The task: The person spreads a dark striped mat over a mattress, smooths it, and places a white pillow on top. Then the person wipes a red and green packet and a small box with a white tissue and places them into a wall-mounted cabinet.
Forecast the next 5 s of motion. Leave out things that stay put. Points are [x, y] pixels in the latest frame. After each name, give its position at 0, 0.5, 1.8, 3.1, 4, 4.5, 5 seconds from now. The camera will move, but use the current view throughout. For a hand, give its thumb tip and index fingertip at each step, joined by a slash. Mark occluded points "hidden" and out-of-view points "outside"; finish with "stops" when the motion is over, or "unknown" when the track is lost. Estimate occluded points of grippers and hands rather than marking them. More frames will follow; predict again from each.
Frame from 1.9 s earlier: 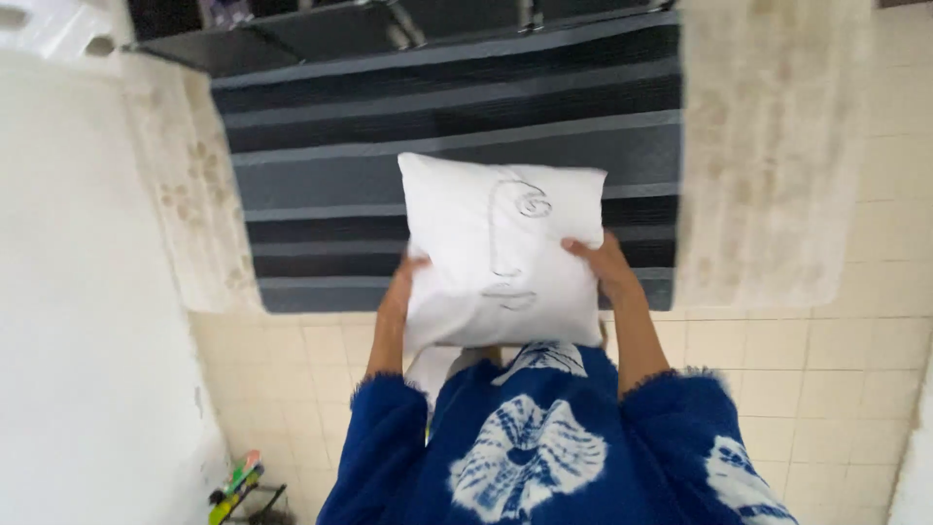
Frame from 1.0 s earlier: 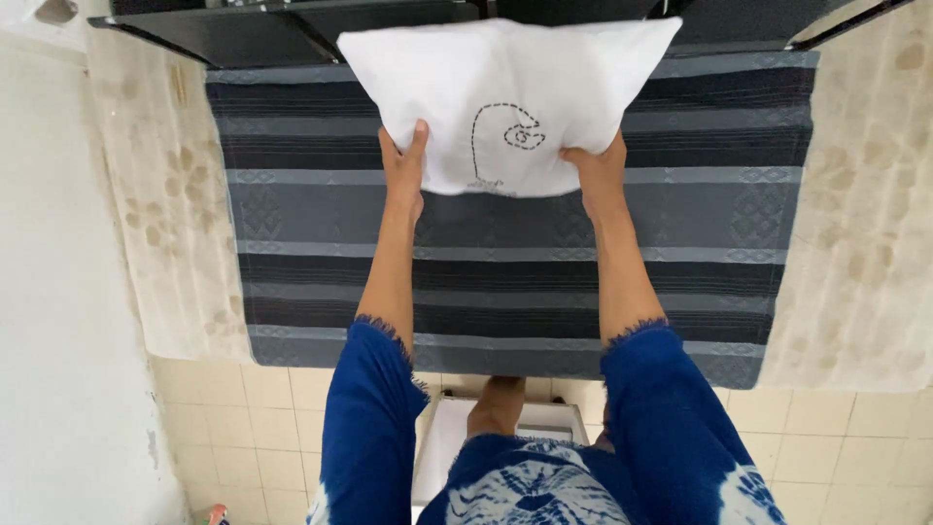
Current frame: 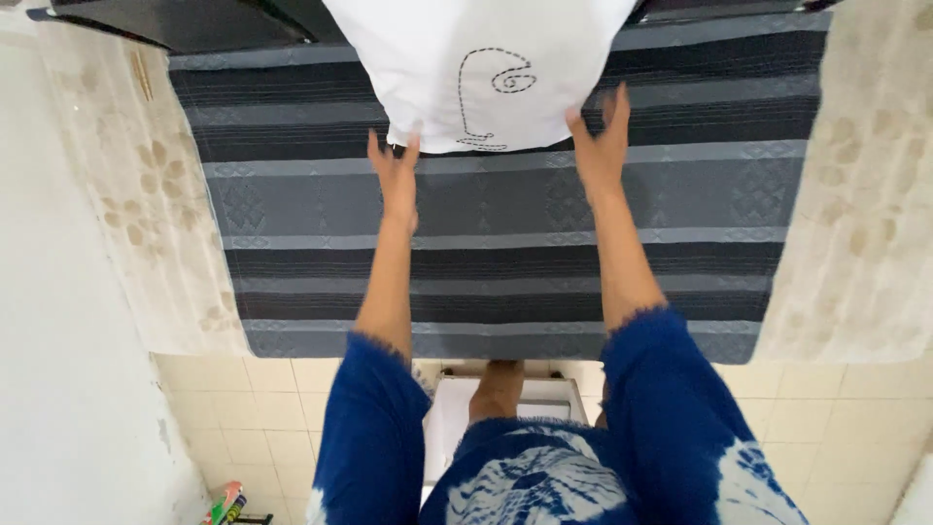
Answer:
left hand: [421, 138]/[373, 136] [493, 471]/[468, 462] outside/[729, 514] outside outside outside outside
right hand: [571, 116]/[623, 90] [637, 415]/[633, 403] [840, 391]/[829, 375] outside outside outside outside

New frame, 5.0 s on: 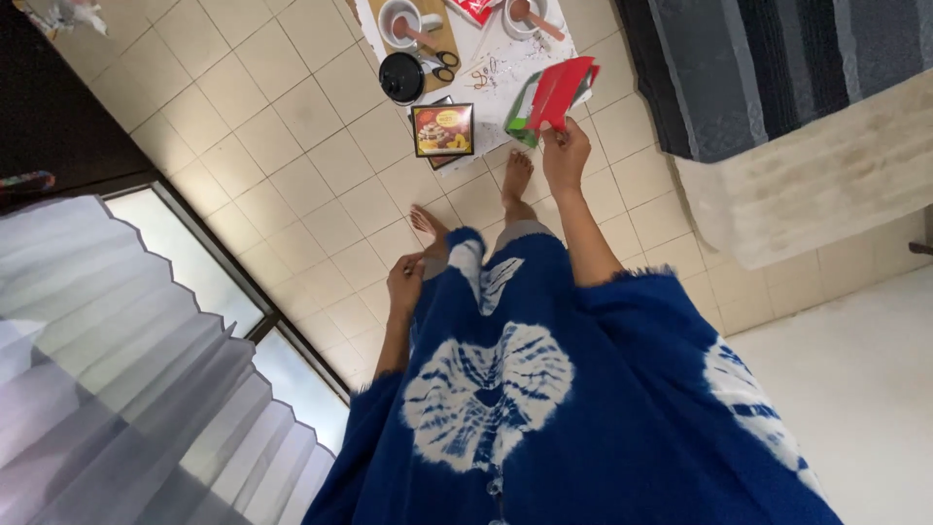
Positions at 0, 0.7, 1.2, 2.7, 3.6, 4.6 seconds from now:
red and green packet: [551, 99] [401, 204] [405, 188] [428, 232] [432, 234] [394, 151]
white tissue: hidden hidden [474, 78] [474, 78] [474, 78] [426, 179]
white mug: [523, 16] [523, 16] [513, 5] [538, 79] outside [476, 15]
left hand: [422, 262]/[421, 253] [388, 230]/[389, 212] [389, 204]/[381, 222] [419, 259]/[433, 281] [422, 261]/[431, 285] [382, 179]/[378, 164]
right hand: [542, 122]/[541, 125] [410, 241]/[407, 238] [512, 10]/outside [536, 75]/[535, 60] [499, 1]/outside [432, 205]/[426, 141]

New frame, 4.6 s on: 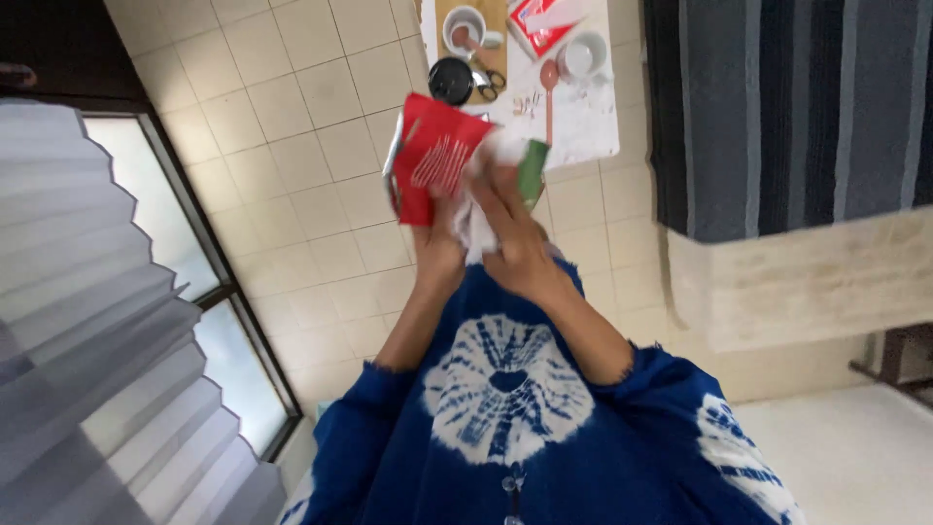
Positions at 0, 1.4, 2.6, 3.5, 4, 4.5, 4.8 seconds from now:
red and green packet: [449, 160] [460, 351] [188, 219] [303, 124] [339, 123] [345, 65] [332, 18]
white tissue: [484, 197] [481, 354] [278, 229] [310, 183] [333, 167] [333, 104] [339, 86]
left hand: [434, 185]/[426, 168] [451, 367]/[484, 318] [187, 239]/[223, 219] [301, 133]/[303, 146] [335, 131]/[342, 133] [342, 67]/[331, 73] [319, 10]/[335, 30]
right hand: [480, 224]/[490, 160] [468, 366]/[472, 319] [277, 219]/[282, 227] [310, 171]/[327, 169] [340, 152]/[355, 154] [340, 98]/[343, 98] [347, 98]/[355, 82]

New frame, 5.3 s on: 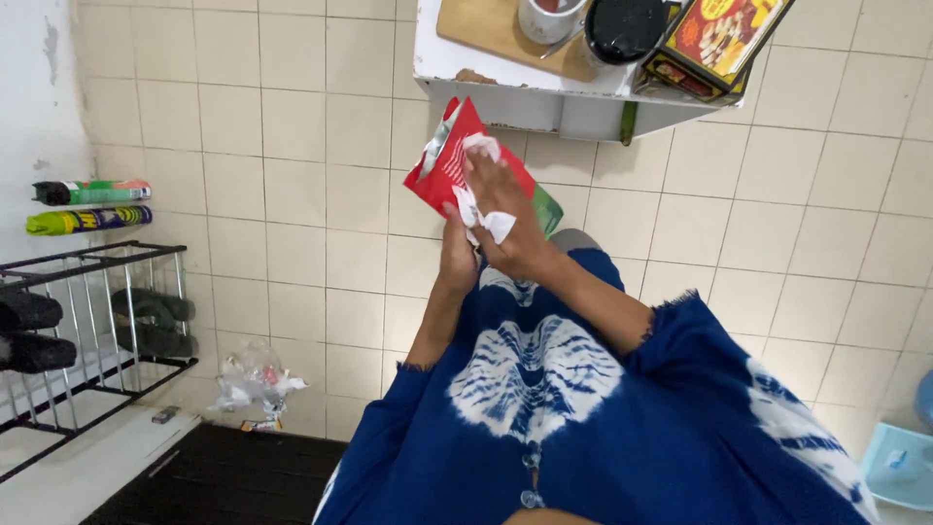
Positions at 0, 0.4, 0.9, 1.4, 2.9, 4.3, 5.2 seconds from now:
red and green packet: [464, 172] [532, 188] [563, 193] [476, 199] [397, 218] [421, 177] [405, 218]
white tissue: [481, 197] [549, 188] [554, 221] [547, 176] [498, 153] [468, 225] [473, 205]
left hand: [455, 185]/[479, 178] [511, 198]/[544, 195] [529, 218]/[550, 197] [477, 249]/[469, 211] [393, 239]/[422, 229] [416, 215]/[443, 191] [397, 250]/[431, 210]
right hand: [476, 212]/[474, 155] [531, 208]/[529, 147] [550, 231]/[554, 168] [527, 177]/[516, 180] [486, 177]/[467, 171] [470, 253]/[448, 222] [468, 250]/[445, 212]

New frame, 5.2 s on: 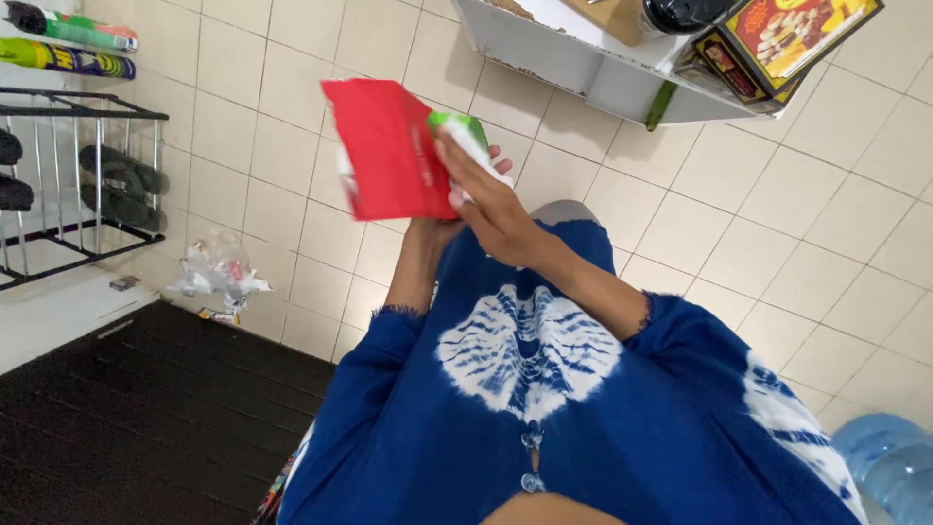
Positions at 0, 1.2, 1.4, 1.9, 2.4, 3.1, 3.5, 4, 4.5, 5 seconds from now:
red and green packet: [401, 150] [414, 161] [440, 171] [461, 147] [461, 148] [416, 139] [414, 140] [413, 183] [398, 161] [512, 158]
white tissue: [469, 153] [506, 171] [519, 175] [539, 146] [488, 112] [512, 128] [500, 137] [491, 138] [480, 139] [610, 161]
left hand: [386, 182]/[430, 149] [370, 187]/[427, 143] [364, 187]/[426, 139] [456, 158]/[468, 185] [457, 170]/[480, 180] [380, 164]/[392, 131] [384, 172]/[380, 137] [430, 176]/[395, 161] [438, 174]/[401, 155] [518, 178]/[514, 176]
right hand: [453, 199]/[438, 153] [470, 189]/[476, 136] [479, 177]/[491, 139] [510, 160]/[519, 111] [461, 181]/[452, 120] [517, 126]/[502, 119] [515, 123]/[511, 131] [488, 138]/[483, 137] [489, 151]/[487, 127] [610, 164]/[614, 150]

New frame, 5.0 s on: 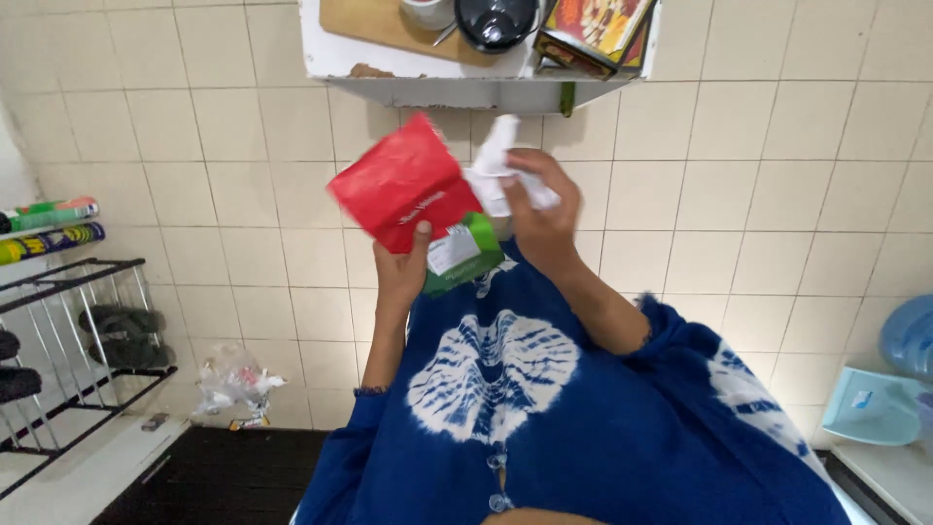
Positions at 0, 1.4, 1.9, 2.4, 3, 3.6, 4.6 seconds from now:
red and green packet: [418, 200] [505, 173] [492, 230] [536, 209] [569, 150] [558, 153] [537, 125]
white tissue: [506, 172] [561, 73] [561, 73] [561, 73] [561, 73] [561, 73] hidden
gray tray with green edge: [536, 99] [536, 99] [536, 99] [536, 99] [536, 106] [527, 143] [530, 158]
left hand: [429, 217]/[429, 214] [497, 201]/[503, 186] [491, 236]/[475, 220] [513, 186]/[503, 167] [524, 109]/[521, 117] [511, 193]/[510, 195] [510, 218]/[510, 221]
right hand: [500, 178]/[498, 165] [634, 27]/outside [522, 234]/[519, 232] [556, 207]/[553, 204] [589, 163]/[588, 157] [579, 163]/[576, 157] [564, 142]/[551, 127]

